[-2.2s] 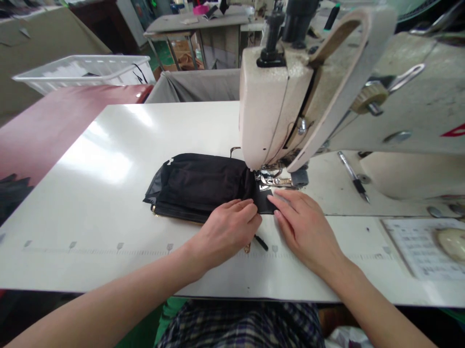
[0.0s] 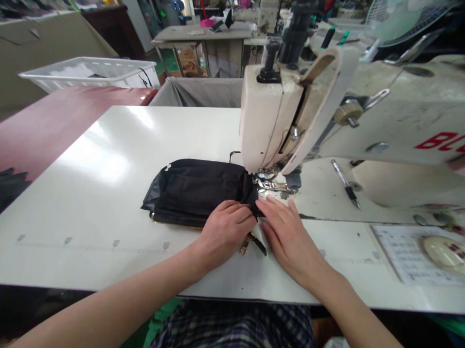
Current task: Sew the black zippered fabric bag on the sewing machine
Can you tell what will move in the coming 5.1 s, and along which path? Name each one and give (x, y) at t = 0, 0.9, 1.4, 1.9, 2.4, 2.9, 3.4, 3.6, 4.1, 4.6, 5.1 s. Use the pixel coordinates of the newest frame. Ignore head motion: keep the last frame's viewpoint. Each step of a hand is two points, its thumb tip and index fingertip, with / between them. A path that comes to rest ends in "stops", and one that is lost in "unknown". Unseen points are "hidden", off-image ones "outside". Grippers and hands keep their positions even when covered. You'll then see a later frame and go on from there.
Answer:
black zippered fabric bag: (201, 192) (198, 192) (199, 183) (201, 179) (201, 180) (201, 173) (202, 171) (203, 169) (204, 163) (207, 161) (197, 165)
left hand: (256, 223)/(256, 222) (253, 220)/(258, 220) (254, 204)/(260, 204) (247, 209)/(259, 201) (247, 212)/(254, 210) (244, 200)/(255, 194) (244, 197)/(257, 191) (243, 193)/(255, 187) (242, 187)/(253, 185) (240, 186)/(254, 183) (235, 154)/(237, 152)
right hand: (265, 224)/(254, 205) (255, 219)/(250, 203) (260, 211)/(253, 193) (273, 210)/(263, 196) (266, 213)/(252, 199) (271, 209)/(257, 194) (269, 204)/(256, 189) (268, 203)/(256, 188) (278, 199)/(266, 193) (279, 201)/(266, 194) (280, 199)/(272, 195)

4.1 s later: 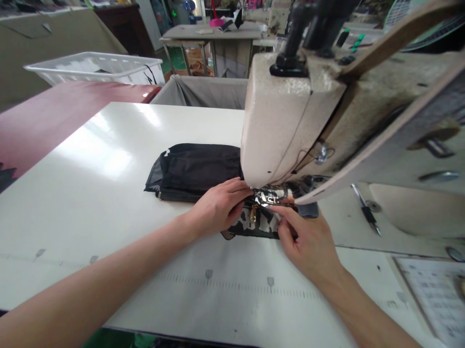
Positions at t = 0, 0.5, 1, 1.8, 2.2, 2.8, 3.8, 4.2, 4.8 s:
black zippered fabric bag: (201, 172) (203, 170) (193, 173) (195, 243) (197, 265) (182, 260) (120, 306) (137, 311) (157, 315)
left hand: (242, 202)/(255, 199) (240, 201)/(256, 198) (236, 163)/(239, 160) (196, 232)/(215, 219) (193, 245)/(210, 244) (156, 239)/(173, 246) (76, 260)/(109, 259) (82, 246)/(104, 277) (98, 256)/(124, 287)
right hand: (284, 219)/(270, 210) (285, 221)/(270, 212) (286, 219)/(276, 213) (194, 271)/(194, 261) (213, 265)/(210, 267) (230, 255)/(232, 272) (199, 275)/(166, 253) (222, 245)/(204, 217) (224, 285)/(211, 292)

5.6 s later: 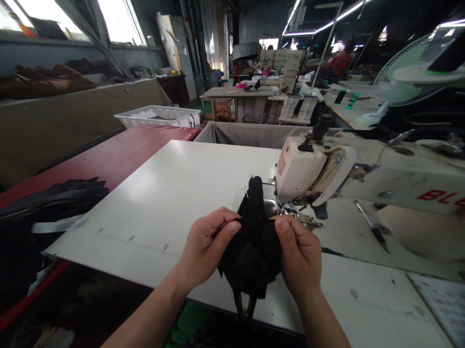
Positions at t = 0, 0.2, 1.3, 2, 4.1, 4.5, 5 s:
black zippered fabric bag: (252, 244) (252, 244) (242, 235) (249, 226) hidden hidden hidden
left hand: (235, 220)/(238, 233) (233, 217)/(234, 233) (269, 219)/(264, 219) (275, 207)/(275, 205) unknown
right hand: (277, 221)/(266, 230) (268, 226)/(264, 226) (270, 244)/(269, 236) (287, 253)/(276, 233) unknown

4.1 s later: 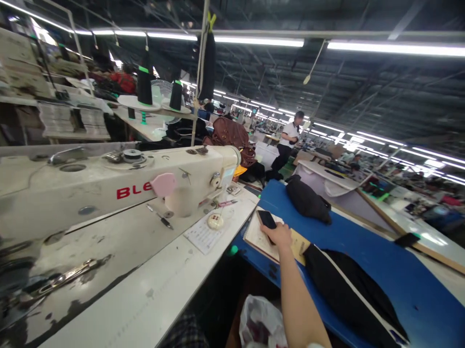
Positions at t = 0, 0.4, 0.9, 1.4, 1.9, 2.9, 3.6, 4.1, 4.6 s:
right hand: (269, 226)/(275, 225) (246, 220)/(251, 212) unknown

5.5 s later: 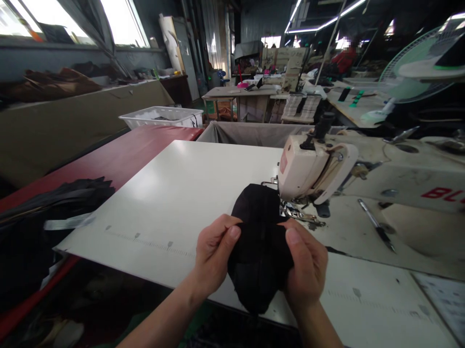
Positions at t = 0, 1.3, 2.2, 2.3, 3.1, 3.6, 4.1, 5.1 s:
black zippered fabric bag: (258, 246) (256, 247) (257, 258) (257, 255) (194, 248) (240, 234) (246, 228) (245, 229)
left hand: (236, 225)/(243, 236) (236, 236)/(244, 241) (238, 245)/(244, 248) (239, 242)/(246, 241) (221, 210)/(209, 218) (273, 212)/(272, 214) (279, 208)/(278, 205) (279, 206)/(277, 203)
right hand: (290, 227)/(274, 242) (281, 241)/(276, 242) (274, 256)/(272, 269) (278, 247)/(270, 252) (225, 242)/(223, 248) (285, 251)/(275, 235) (287, 250)/(279, 230) (288, 249)/(278, 228)

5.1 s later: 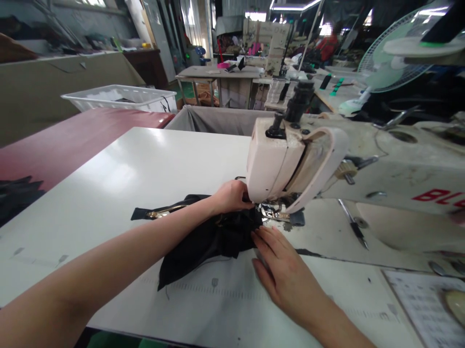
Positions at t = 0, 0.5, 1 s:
black zippered fabric bag: (211, 237) (211, 215) (213, 208)
right hand: (258, 260)/(249, 235) (255, 252)/(251, 224) (257, 255)/(250, 226)

